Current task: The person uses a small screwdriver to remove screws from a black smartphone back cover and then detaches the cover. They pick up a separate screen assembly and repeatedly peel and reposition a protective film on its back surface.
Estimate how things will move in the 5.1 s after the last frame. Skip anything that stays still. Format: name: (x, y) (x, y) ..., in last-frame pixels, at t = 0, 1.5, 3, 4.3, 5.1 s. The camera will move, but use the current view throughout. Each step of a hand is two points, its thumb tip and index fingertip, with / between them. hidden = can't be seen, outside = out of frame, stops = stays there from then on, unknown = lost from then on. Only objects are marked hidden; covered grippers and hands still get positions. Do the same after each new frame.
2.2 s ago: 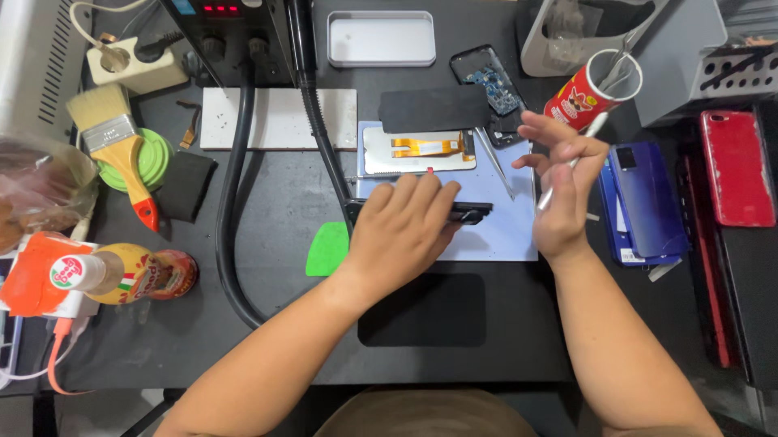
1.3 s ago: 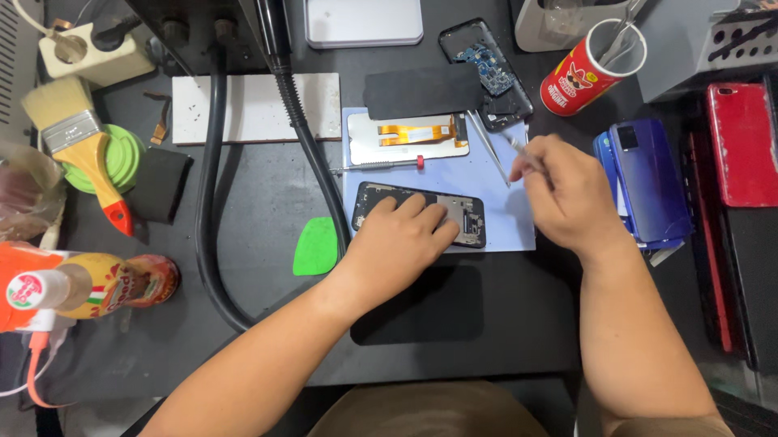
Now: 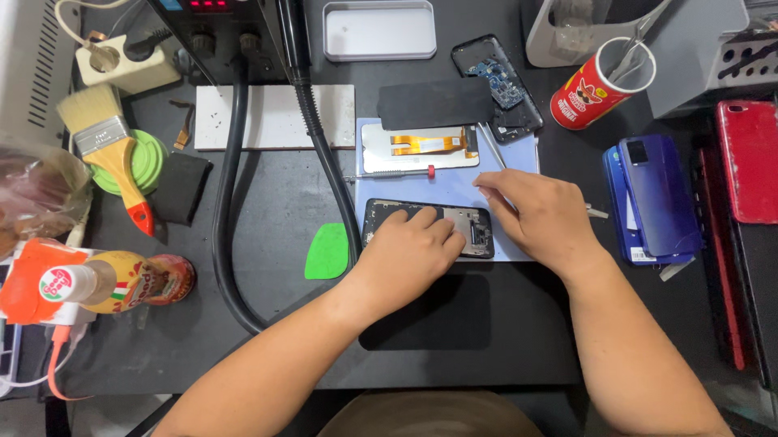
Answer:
black smartphone frame with metal plate: (429, 229) (425, 227) (419, 230) (414, 231) (412, 232)
slim silver blade tool: (513, 204) (521, 202) (506, 221) (491, 219) (492, 223)
left hand: (438, 252)/(442, 246) (434, 249)/(440, 239) (428, 252)/(433, 243) (423, 249)/(427, 244) (422, 252)/(424, 247)
right hand: (485, 193)/(483, 185) (498, 191)/(490, 177) (485, 219)/(478, 213) (482, 224)/(473, 215) (482, 226)/(476, 218)

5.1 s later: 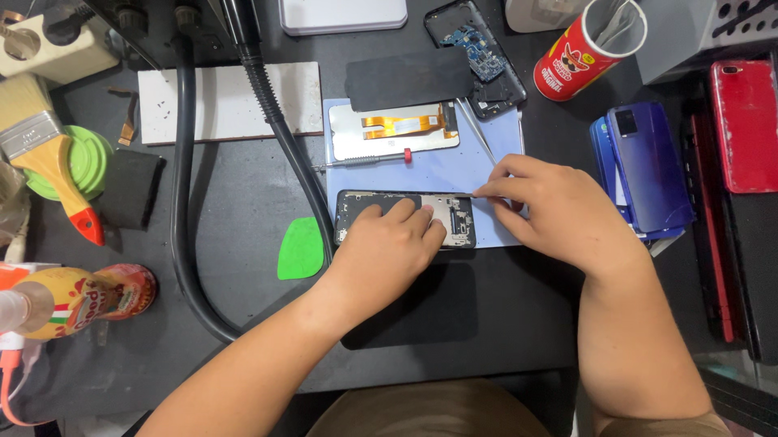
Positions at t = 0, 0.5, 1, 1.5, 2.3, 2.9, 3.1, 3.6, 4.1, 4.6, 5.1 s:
slim silver blade tool: (501, 202) (498, 201) (501, 200) (476, 200) (477, 195) (476, 197) (460, 202) (437, 201) stops
left hand: (419, 241)/(421, 235) (417, 243)/(420, 237) (418, 248)/(421, 242) (422, 247)/(426, 231) (421, 251)/(429, 222) stops
right hand: (490, 206)/(481, 196) (486, 208)/(478, 198) (483, 209)/(470, 196) (475, 213)/(455, 195) (475, 201)/(466, 190) (476, 205)/(466, 194) (465, 212)/(452, 197) (443, 215)/(429, 197) (443, 212)/(425, 196) stops

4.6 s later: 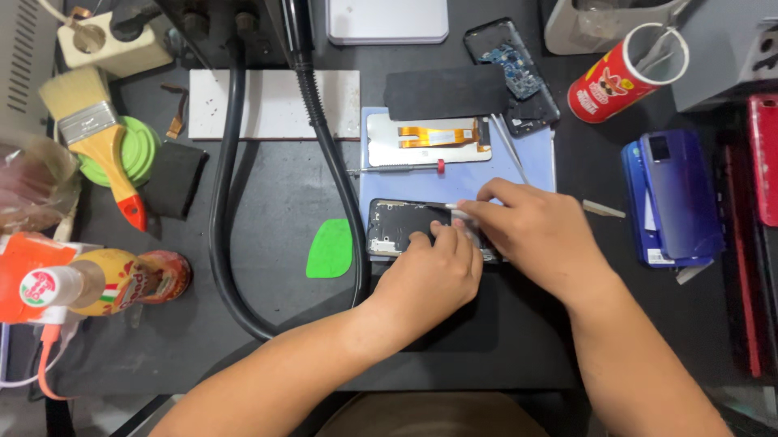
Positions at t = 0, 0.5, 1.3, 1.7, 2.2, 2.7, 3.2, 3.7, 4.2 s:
slim silver blade tool: (472, 211) (470, 209) (499, 211) (488, 214) (522, 208) (468, 212) (435, 204) stops
left hand: (451, 257)/(457, 227) (451, 260)/(456, 230) (451, 256)/(455, 228) (449, 259)/(454, 233) (449, 258)/(455, 231) (451, 257)/(456, 230) (455, 260)/(449, 241) stops
right hand: (481, 224)/(460, 206) (476, 222)/(461, 206) (487, 215)/(483, 207) (490, 219)/(486, 208) (507, 216)/(504, 206) (469, 228)/(456, 212) (440, 217)/(428, 204) stops

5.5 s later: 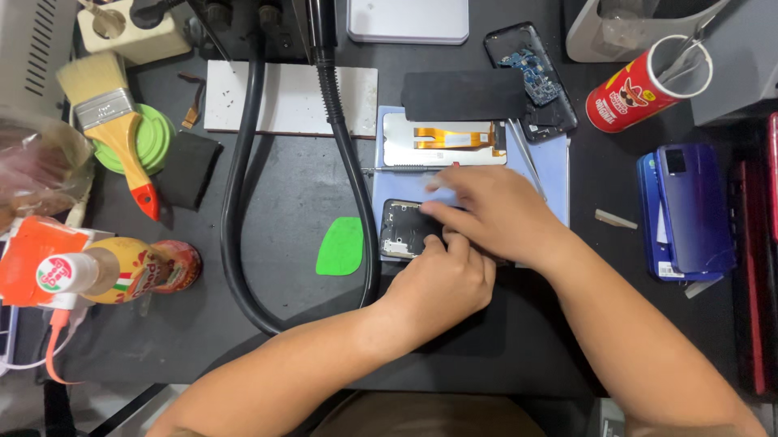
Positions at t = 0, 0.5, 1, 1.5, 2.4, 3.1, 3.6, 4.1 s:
black smartphone frame with metal plate: (432, 231) (442, 238) (440, 243) (443, 244) (466, 247) stops
slim silver blade tool: hidden (494, 133) (494, 145) (494, 147) hidden hidden (497, 176) (497, 176)
screen assembly with orange flex cable: (444, 140) (444, 140) (444, 143) (438, 137) (487, 159) (464, 124) (431, 165) (439, 164)
left hand: (465, 267)/(459, 253) (458, 261)/(467, 241) (456, 268)/(466, 246) (482, 280)/(481, 251) (424, 155)/(439, 136) (433, 173)/(431, 139) (452, 199)/(445, 139) (465, 199)/(447, 140)
right hand: (428, 209)/(430, 183) (481, 167)/(488, 127) (477, 174)/(488, 140) (488, 143)/(493, 131) (600, 226)/(630, 200) (477, 174)/(478, 153) (485, 156)/(477, 147) (477, 172)/(481, 172)

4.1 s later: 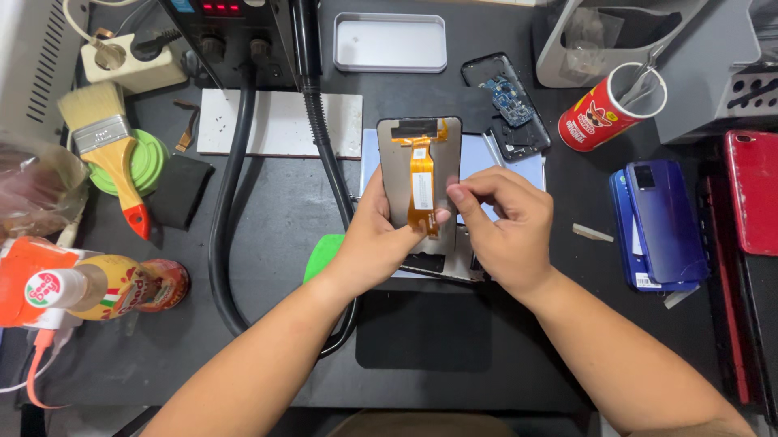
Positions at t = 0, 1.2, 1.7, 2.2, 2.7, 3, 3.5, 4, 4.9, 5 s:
screen assembly with orange flex cable: (421, 185) (415, 189) (410, 180) (413, 184) (409, 180) (409, 181) (421, 192) (427, 198) (430, 202) (424, 198)
left hand: (443, 215)/(426, 161) (428, 211)/(432, 174) (434, 208)/(415, 154) (437, 211)/(418, 159) (435, 208)/(415, 159) (436, 209)/(410, 158) (436, 216)/(420, 159) (439, 226)/(427, 163) stops
right hand: (454, 189)/(458, 190) (479, 195)/(492, 182) (452, 198)/(445, 200) (453, 194)/(446, 203) (450, 187)/(441, 201) (453, 188)/(446, 207) (461, 193)/(444, 206) (468, 189)/(451, 207) (471, 191)/(446, 209) (463, 197)/(447, 215)

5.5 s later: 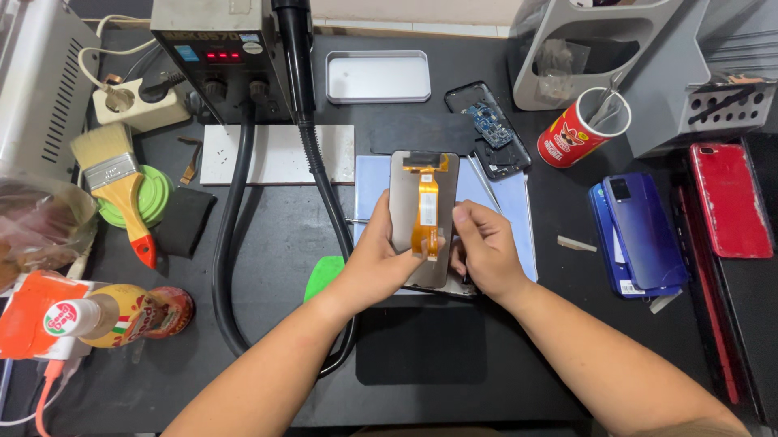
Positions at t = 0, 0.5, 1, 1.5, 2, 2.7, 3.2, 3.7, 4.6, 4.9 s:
left hand: (437, 244)/(421, 188) (436, 246)/(425, 192) (436, 243)/(419, 205) (435, 244)/(422, 198) (438, 248)/(428, 196) (435, 245)/(419, 192) (436, 248)/(424, 202) (435, 250)/(423, 202) (436, 251)/(423, 206) (427, 241)/(409, 187)
right hand: (461, 212)/(444, 232) (464, 209)/(446, 234) (453, 210)/(449, 204) (456, 205)/(456, 209) (496, 188)/(484, 191) (456, 210)/(444, 220) (460, 207)/(444, 225) (461, 204)/(445, 228) (465, 203)/(444, 227) (473, 205)/(463, 216)

